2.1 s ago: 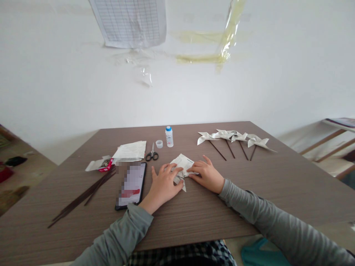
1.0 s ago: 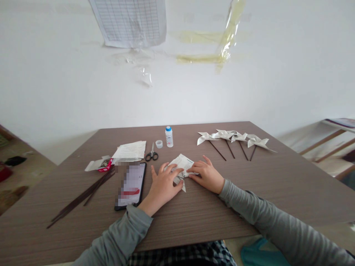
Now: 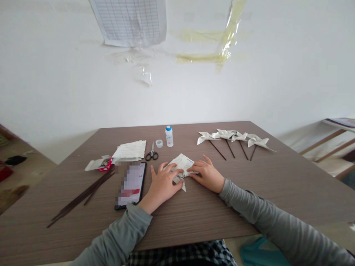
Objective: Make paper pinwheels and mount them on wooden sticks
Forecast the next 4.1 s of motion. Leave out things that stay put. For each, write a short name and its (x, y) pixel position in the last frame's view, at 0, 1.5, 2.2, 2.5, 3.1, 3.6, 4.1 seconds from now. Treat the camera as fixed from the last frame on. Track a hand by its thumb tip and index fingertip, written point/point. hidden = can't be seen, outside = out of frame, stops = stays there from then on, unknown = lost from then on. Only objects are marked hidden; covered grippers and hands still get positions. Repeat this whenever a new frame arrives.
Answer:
left hand: (179, 181)/(183, 173) (179, 181)/(183, 173) (179, 181)/(181, 174) (178, 181)/(180, 173) (173, 175)/(177, 171) (176, 174)/(178, 166) (177, 179)/(181, 170)
right hand: (189, 173)/(185, 175) (187, 176)/(182, 173) (186, 177)/(182, 172) (187, 175)/(184, 171) (195, 167)/(188, 167) (192, 174)/(185, 173) (189, 173)/(182, 170)

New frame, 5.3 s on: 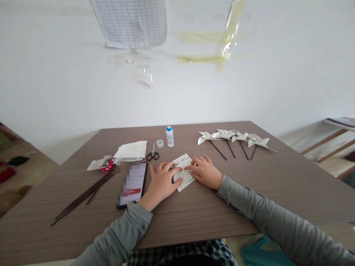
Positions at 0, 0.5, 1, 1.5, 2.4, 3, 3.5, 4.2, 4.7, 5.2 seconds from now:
glue bottle with blue tip: (170, 137) (170, 137) (170, 137) (170, 137) (170, 137) (170, 137) (170, 137) (169, 137) (171, 138) (185, 151)
left hand: (178, 179)/(182, 171) (178, 179)/(181, 169) (178, 179)/(181, 172) (178, 179)/(181, 172) (178, 179)/(179, 167) (175, 180)/(177, 167) (171, 179)/(173, 167) stops
right hand: (190, 172)/(183, 170) (190, 172)/(183, 170) (190, 172)/(183, 169) (191, 171)/(183, 169) (190, 172)/(187, 170) (192, 168)/(188, 167) (182, 141)/(180, 143) (174, 143)/(163, 138) (176, 143)/(165, 138) (191, 154)/(179, 150)

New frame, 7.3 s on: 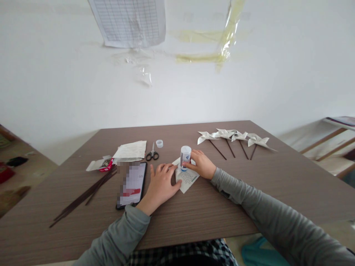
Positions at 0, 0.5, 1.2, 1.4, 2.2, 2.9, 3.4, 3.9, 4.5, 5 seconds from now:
glue bottle with blue tip: (185, 158) (184, 159) (184, 159) (188, 156) (192, 153) (196, 146) (195, 147) (195, 147) (189, 144) (172, 138)
right hand: (180, 164)/(186, 163) (180, 165)/(185, 164) (179, 166)/(185, 164) (181, 161)/(187, 162) (191, 157)/(186, 146) (196, 149)/(190, 143) (195, 151)/(188, 149) (194, 151)/(197, 140) (188, 148)/(187, 140) (173, 143)/(171, 136)

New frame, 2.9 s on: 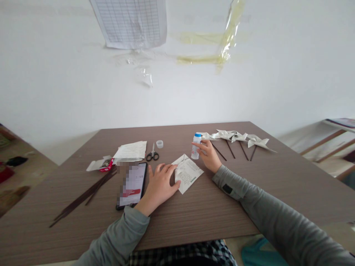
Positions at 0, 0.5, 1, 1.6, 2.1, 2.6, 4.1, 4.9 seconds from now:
glue bottle with blue tip: (196, 146) (195, 148) (195, 148) (189, 144) (173, 139) (167, 137) stops
right hand: (197, 149)/(191, 144) (196, 152)/(189, 150) (195, 151)/(197, 140) (188, 149)/(188, 141) (174, 144)/(172, 136) (167, 142)/(165, 135) (185, 183)/(184, 175) (185, 185)/(187, 175)

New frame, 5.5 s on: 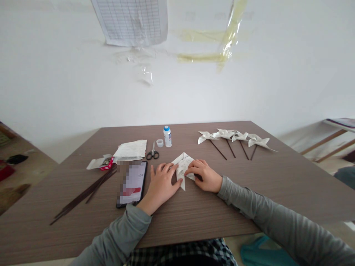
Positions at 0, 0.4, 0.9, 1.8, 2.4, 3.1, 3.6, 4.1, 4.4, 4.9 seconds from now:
right hand: (197, 179)/(184, 177) (190, 181)/(185, 179) (189, 179)/(183, 176) (190, 169)/(186, 169) (190, 170)/(184, 170) (189, 171)/(183, 171) stops

